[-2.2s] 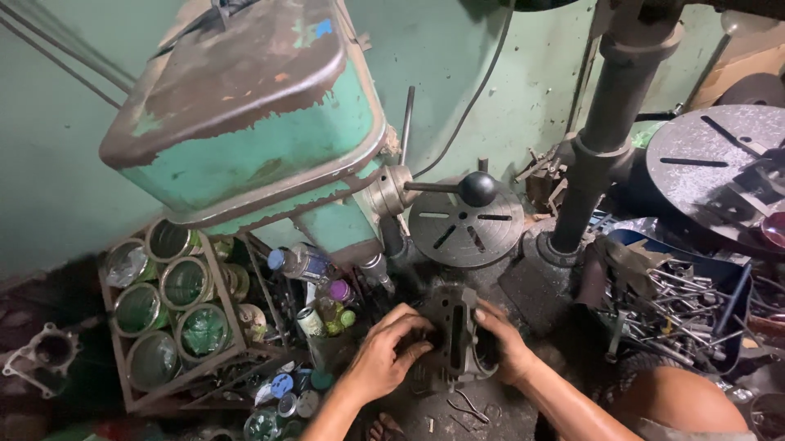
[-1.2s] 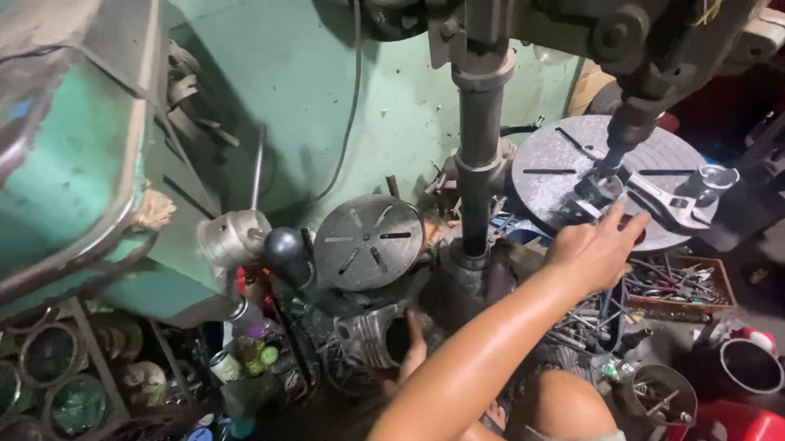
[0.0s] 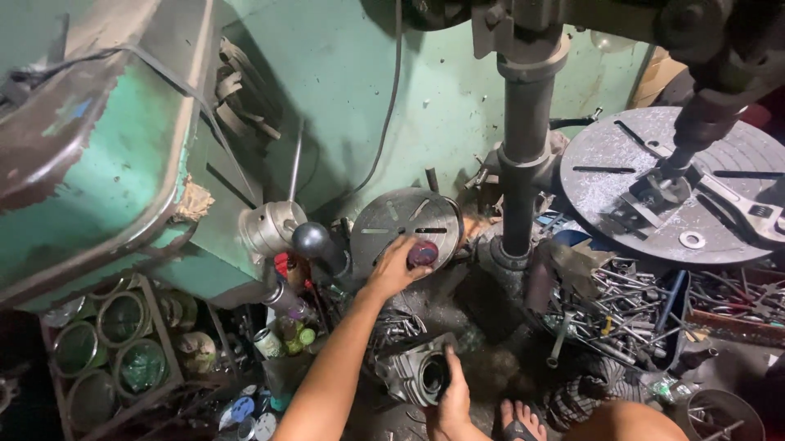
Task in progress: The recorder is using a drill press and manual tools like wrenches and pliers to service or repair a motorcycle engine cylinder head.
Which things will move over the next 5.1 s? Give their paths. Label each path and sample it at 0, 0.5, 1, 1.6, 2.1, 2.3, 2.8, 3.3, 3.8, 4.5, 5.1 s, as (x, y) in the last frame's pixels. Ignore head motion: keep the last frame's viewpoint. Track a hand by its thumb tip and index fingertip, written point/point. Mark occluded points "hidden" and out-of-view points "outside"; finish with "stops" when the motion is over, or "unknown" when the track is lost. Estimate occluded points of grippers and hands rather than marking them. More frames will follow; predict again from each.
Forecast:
finned metal cylinder head: (417, 372) (417, 362) (424, 356) (421, 357) (421, 357) (422, 356) (406, 367) (399, 365) (401, 365) (407, 359) (393, 359)
left hand: (430, 273)/(420, 241) (429, 269)/(426, 254) (428, 272)/(424, 248) (435, 269)/(432, 253) (429, 270)/(430, 258) (426, 264)/(422, 246) (369, 348)/(386, 327) (370, 361)/(376, 322) (376, 365)/(386, 332) (378, 364)/(390, 332) (339, 301)/(379, 293)
right hand: (449, 350)/(428, 350) (456, 342)/(427, 340) (467, 337)/(437, 334) (464, 339)/(432, 336) (465, 337)/(432, 337) (464, 337)/(433, 332) (447, 339)/(411, 334) (440, 339)/(402, 334) (443, 338)/(410, 338) (452, 333)/(422, 331) (438, 326)/(394, 338)

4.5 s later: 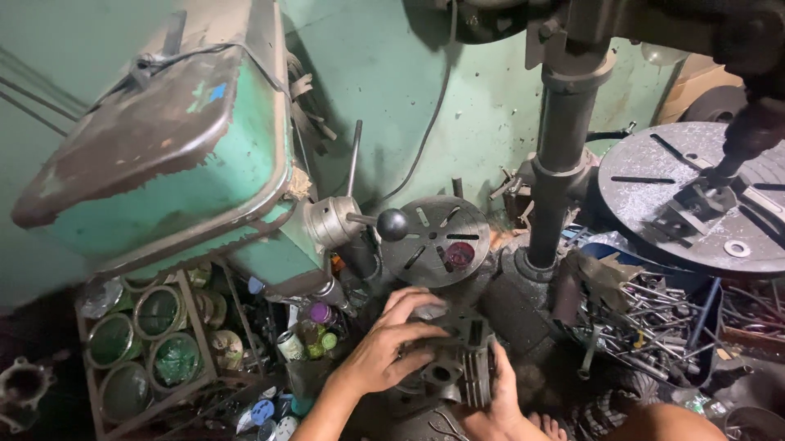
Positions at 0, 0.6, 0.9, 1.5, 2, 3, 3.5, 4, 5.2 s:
finned metal cylinder head: (454, 361) (435, 362) (464, 349) (472, 344) (470, 341) (462, 358) (465, 357) (456, 358) (433, 373)
left hand: (434, 363)/(443, 332) (386, 302)/(424, 296) (435, 360)/(444, 321) (468, 388)/(452, 347) (466, 377)/(455, 343) (471, 270)/(462, 257) (466, 271)/(462, 262) (443, 299)/(450, 288) (406, 378)/(423, 336)
right hand: (493, 339)/(461, 336) (479, 332)/(432, 343) (496, 324)/(460, 325) (511, 331)/(463, 323) (507, 335)/(461, 329) (504, 352)/(458, 342) (506, 350)/(458, 341) (495, 345)/(451, 342) (470, 367)/(417, 370)

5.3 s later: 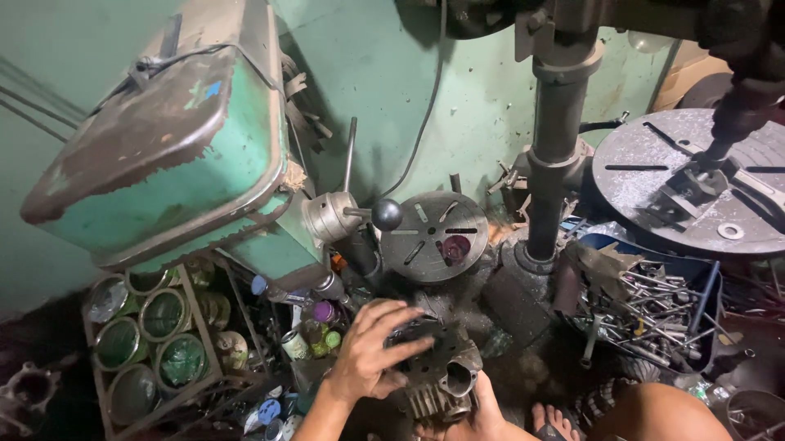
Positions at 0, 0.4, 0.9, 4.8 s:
finned metal cylinder head: (439, 370) (444, 367) (446, 366) (474, 352)
left hand: (408, 382)/(428, 339) (413, 378)/(427, 329) (415, 377)/(428, 334) (444, 411)/(428, 315)
right hand: (474, 362)/(420, 368) (472, 359)/(423, 366) (484, 363)/(428, 368) (511, 370)/(475, 366)

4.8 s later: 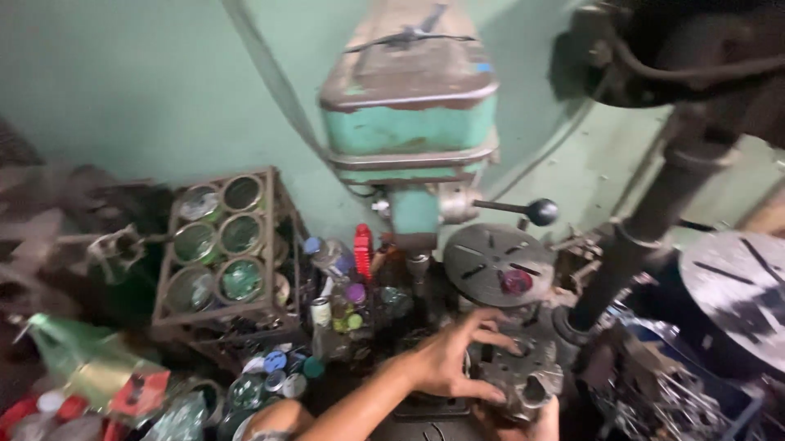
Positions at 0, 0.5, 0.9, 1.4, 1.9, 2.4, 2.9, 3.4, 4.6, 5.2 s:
finned metal cylinder head: (518, 370) (531, 367) (570, 355) (539, 353) (514, 359) (465, 372) (448, 345) (429, 336) (420, 310) (422, 313)
left hand: (496, 403)/(502, 316) (509, 407)/(516, 316) (367, 295)/(378, 266) (337, 393)/(324, 343) (324, 416)/(327, 399) (426, 367)/(422, 343) (445, 344)/(442, 352) (404, 310)/(423, 325) (400, 283)/(421, 301) (401, 282)/(418, 294)
right hand: (537, 403)/(500, 388) (556, 354)/(513, 339) (587, 342)/(538, 328) (559, 355)/(507, 340) (537, 358)/(494, 348) (507, 359)/(462, 359) (446, 360)/(478, 339) (438, 319)/(452, 293) (409, 286)/(421, 275) (410, 286)/(424, 270)

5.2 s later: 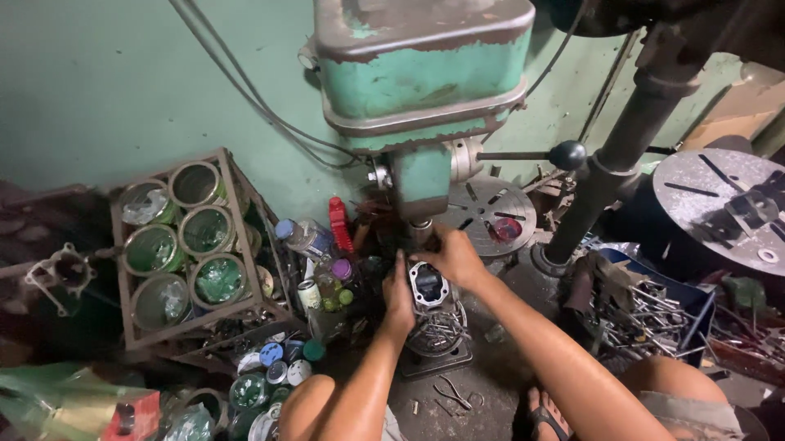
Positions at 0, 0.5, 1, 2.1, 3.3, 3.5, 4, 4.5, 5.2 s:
steel combination wrench: (599, 342) (599, 342) (599, 342) (599, 342) (599, 342) (599, 342) (598, 333) (580, 318) (542, 287)
right hand: (415, 257)/(425, 238) (419, 258)/(423, 237) (415, 260)/(418, 242) (407, 263)/(419, 242) (411, 258)/(427, 245) (414, 257)/(425, 245) (601, 315)/(597, 311) (635, 292)/(630, 291) (528, 263)/(512, 271)

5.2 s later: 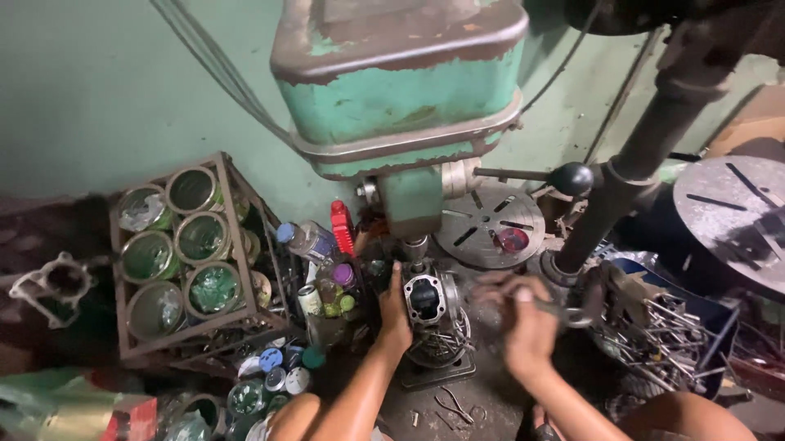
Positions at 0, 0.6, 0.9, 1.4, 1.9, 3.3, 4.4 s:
steel combination wrench: (540, 306) (472, 254) (486, 278) (478, 249) (501, 298) (523, 241) hidden
left hand: (396, 266)/(417, 273) (396, 270)/(408, 272) (399, 274)/(417, 286) (398, 274)/(420, 286) (398, 274)/(419, 283) (399, 278)/(418, 290) (344, 145)/(339, 127)
right hand: (523, 285)/(505, 292) (490, 238)/(474, 253) (498, 250)/(472, 256) (494, 235)/(475, 250) (509, 288)/(488, 288) (513, 235)/(505, 255) (444, 302)/(440, 294)

